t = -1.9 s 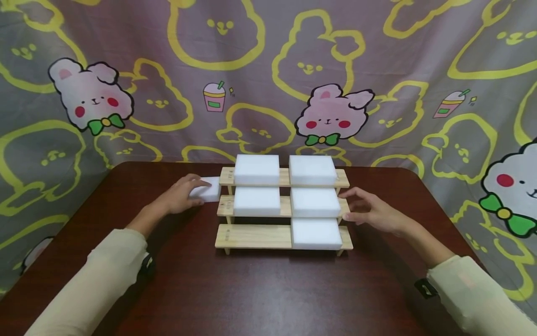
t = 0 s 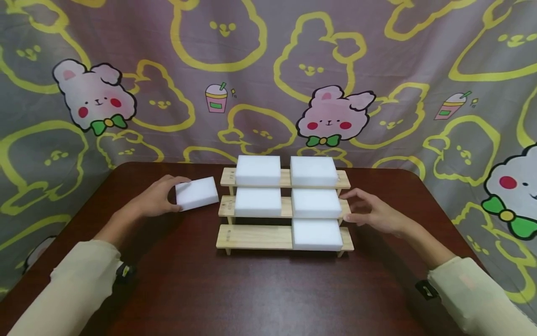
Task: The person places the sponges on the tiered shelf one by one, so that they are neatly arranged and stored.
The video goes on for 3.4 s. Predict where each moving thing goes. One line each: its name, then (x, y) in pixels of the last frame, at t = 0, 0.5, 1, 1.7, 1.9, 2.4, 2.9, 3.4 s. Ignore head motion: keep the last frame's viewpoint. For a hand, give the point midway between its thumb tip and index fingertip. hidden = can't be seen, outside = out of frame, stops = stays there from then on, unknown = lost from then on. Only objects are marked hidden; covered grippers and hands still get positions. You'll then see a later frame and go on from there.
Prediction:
white rectangular sponge: (196, 193) (189, 194) (189, 197) (183, 194) (183, 196) (194, 216) (219, 241) (238, 246)
left hand: (185, 196) (176, 198) (175, 201) (167, 199) (166, 200) (179, 219) (204, 241) (223, 248)

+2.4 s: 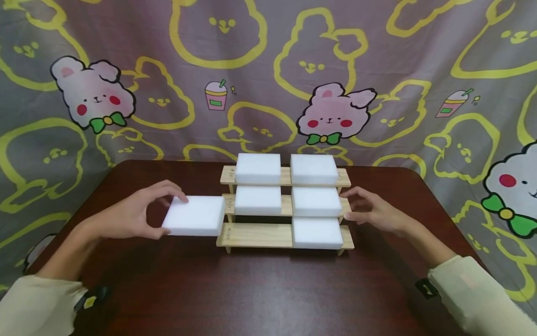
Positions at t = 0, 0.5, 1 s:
white rectangular sponge: (195, 215) (219, 240) (238, 244)
left hand: (180, 218) (205, 240) (223, 246)

